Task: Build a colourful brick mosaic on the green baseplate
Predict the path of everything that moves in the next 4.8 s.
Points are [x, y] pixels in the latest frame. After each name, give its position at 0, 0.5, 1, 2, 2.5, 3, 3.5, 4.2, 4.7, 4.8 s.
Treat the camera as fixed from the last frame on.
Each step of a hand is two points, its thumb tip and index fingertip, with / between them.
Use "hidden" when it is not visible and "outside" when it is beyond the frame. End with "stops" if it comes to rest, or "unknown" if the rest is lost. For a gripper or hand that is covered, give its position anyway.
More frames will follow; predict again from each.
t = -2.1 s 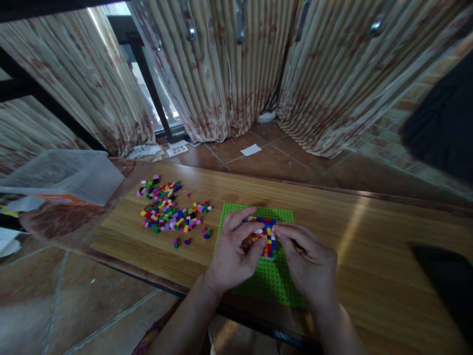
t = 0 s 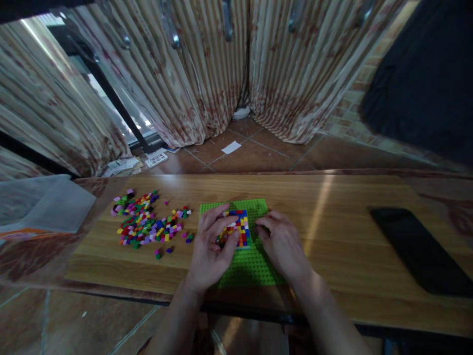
left hand: [235, 231]/[239, 221] [236, 230]/[240, 222] [237, 232]/[242, 221] [238, 234]/[240, 220] [238, 235]/[240, 221] [233, 230]/[237, 220] [232, 227]/[236, 227] [227, 220]/[229, 216] [231, 222]/[235, 217] [235, 221]/[238, 217]
right hand: [259, 226]/[252, 229] [256, 221]/[252, 218] [249, 226]/[247, 224] [248, 225]/[251, 221] [244, 223]/[251, 217] [247, 220]/[251, 218] [252, 214]/[251, 219] [261, 208]/[255, 214] stops

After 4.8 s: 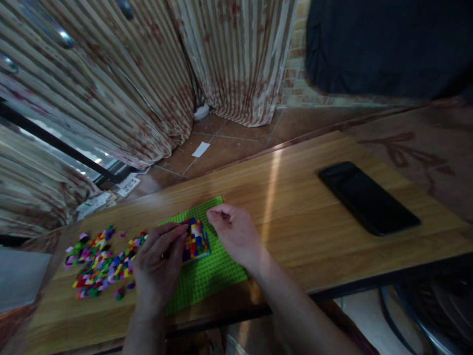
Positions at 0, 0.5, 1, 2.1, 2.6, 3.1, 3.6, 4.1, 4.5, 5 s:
small white brick: [147, 240] [147, 240] [147, 240] [147, 240] [147, 240] [147, 240] [159, 239] [173, 237] [187, 235] [187, 236]
left hand: [184, 236]/[187, 230] [188, 234]/[192, 226] [186, 238]/[188, 228] [189, 237]/[191, 227] [152, 242]/[149, 230] [128, 252]/[132, 239] [141, 239]/[147, 235] [175, 245]/[183, 239] [188, 241]/[191, 234] [186, 241]/[192, 243]
right hand: [210, 214]/[204, 224] [212, 218]/[207, 226] [202, 224]/[201, 230] [190, 229]/[197, 231] [201, 220]/[207, 227] [208, 224]/[218, 223] [205, 224]/[214, 224] [202, 225]/[210, 226] stops

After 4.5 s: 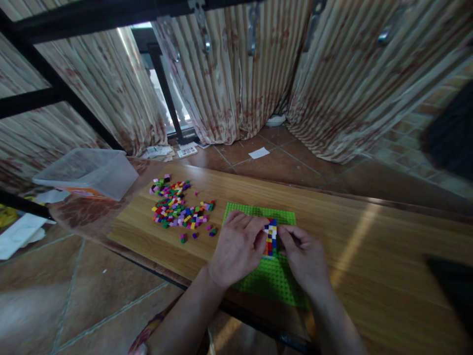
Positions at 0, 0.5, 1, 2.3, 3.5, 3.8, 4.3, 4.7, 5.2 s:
small white brick: [266, 228] [268, 229] [270, 230] hidden [276, 231] stops
light purple brick: hidden hidden hidden hidden hidden hidden hidden [228, 208] [253, 224]
left hand: [265, 233]/[271, 229] [265, 233]/[270, 238] [268, 234]/[275, 221] [268, 233]/[281, 226] [203, 206]/[207, 197] [203, 211]/[211, 203] [205, 211]/[215, 203] [228, 213]/[228, 198] [253, 230]/[255, 213]
right hand: [278, 228]/[272, 229] [278, 227]/[272, 229] [279, 227]/[272, 228] [279, 227]/[272, 229] [279, 232]/[275, 233] [284, 234]/[282, 236] [287, 235]/[285, 235] [286, 231]/[283, 233] [293, 227]/[289, 227]

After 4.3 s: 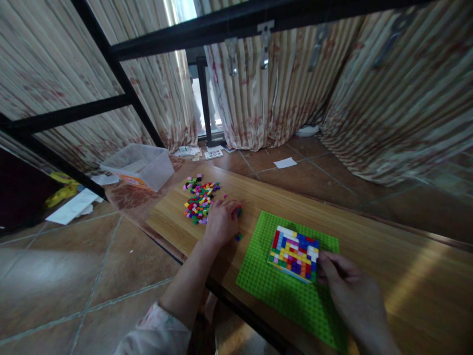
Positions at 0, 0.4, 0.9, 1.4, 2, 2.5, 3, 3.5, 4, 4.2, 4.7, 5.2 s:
light purple brick: hidden [260, 214] [285, 235] [301, 257] [308, 257] [334, 257] [333, 255] [325, 253] [309, 246] [304, 246] [307, 249] [307, 248]
left hand: [233, 213]/[243, 207] [261, 220]/[262, 205] [286, 242]/[291, 225] [310, 267]/[321, 244] [315, 267]/[314, 263] [301, 249]/[299, 250] [238, 217]/[243, 218] [238, 217]/[244, 216] [291, 249]/[300, 245] [293, 252]/[306, 248] [296, 256]/[308, 250] [298, 258]/[308, 251]
right hand: [320, 255]/[314, 255] [321, 251]/[314, 252] [333, 248]/[326, 247] [307, 266]/[306, 258] [312, 264]/[309, 254] [340, 259]/[334, 252] [338, 258]/[338, 252] [330, 256]/[332, 248] [313, 254]/[312, 244] [307, 253]/[305, 243] [321, 253]/[322, 244] [310, 245]/[316, 236]

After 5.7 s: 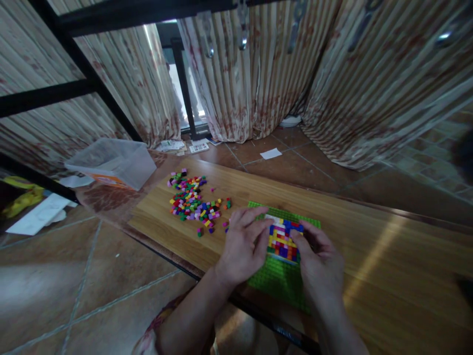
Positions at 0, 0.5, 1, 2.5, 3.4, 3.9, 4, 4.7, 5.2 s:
left hand: [265, 230]/[275, 224] [231, 221]/[234, 223] [231, 216]/[236, 219] [285, 231]/[290, 219] [272, 236]/[286, 231] [275, 239]/[289, 233] [275, 239]/[289, 233] [278, 240]/[290, 234] [240, 216]/[250, 210]
right hand: [294, 228]/[298, 222] [314, 229]/[310, 228] [313, 229]/[309, 228] [286, 239]/[281, 230] [292, 235]/[287, 230] [297, 230]/[296, 225] [297, 229]/[296, 223] [292, 225]/[289, 219] [310, 231]/[310, 223]

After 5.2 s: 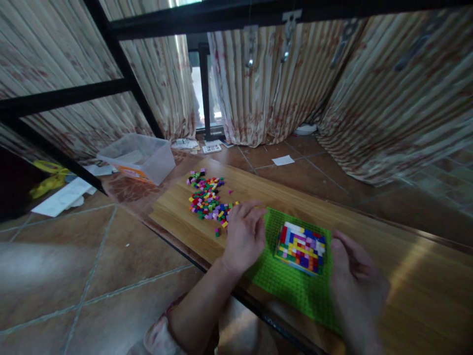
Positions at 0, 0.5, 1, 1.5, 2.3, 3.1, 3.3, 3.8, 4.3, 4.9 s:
small black brick: hidden hidden hidden [297, 237] [342, 238] [324, 236] [314, 238] [305, 239] hidden hidden
left hand: [261, 221]/[271, 215] [233, 214]/[235, 211] [240, 206]/[244, 205] [302, 245]/[300, 228] [254, 216]/[257, 216] [280, 232]/[289, 226] [296, 242]/[304, 229] [305, 244]/[308, 236] [305, 239]/[307, 233] [300, 235]/[304, 227]
right hand: [334, 243]/[331, 236] [331, 246]/[325, 244] [336, 246]/[329, 243] [303, 252]/[301, 232] [342, 242]/[346, 230] [324, 243]/[321, 233] [315, 245]/[313, 233] [318, 245]/[319, 229] [349, 239]/[344, 233] [332, 239]/[326, 232]

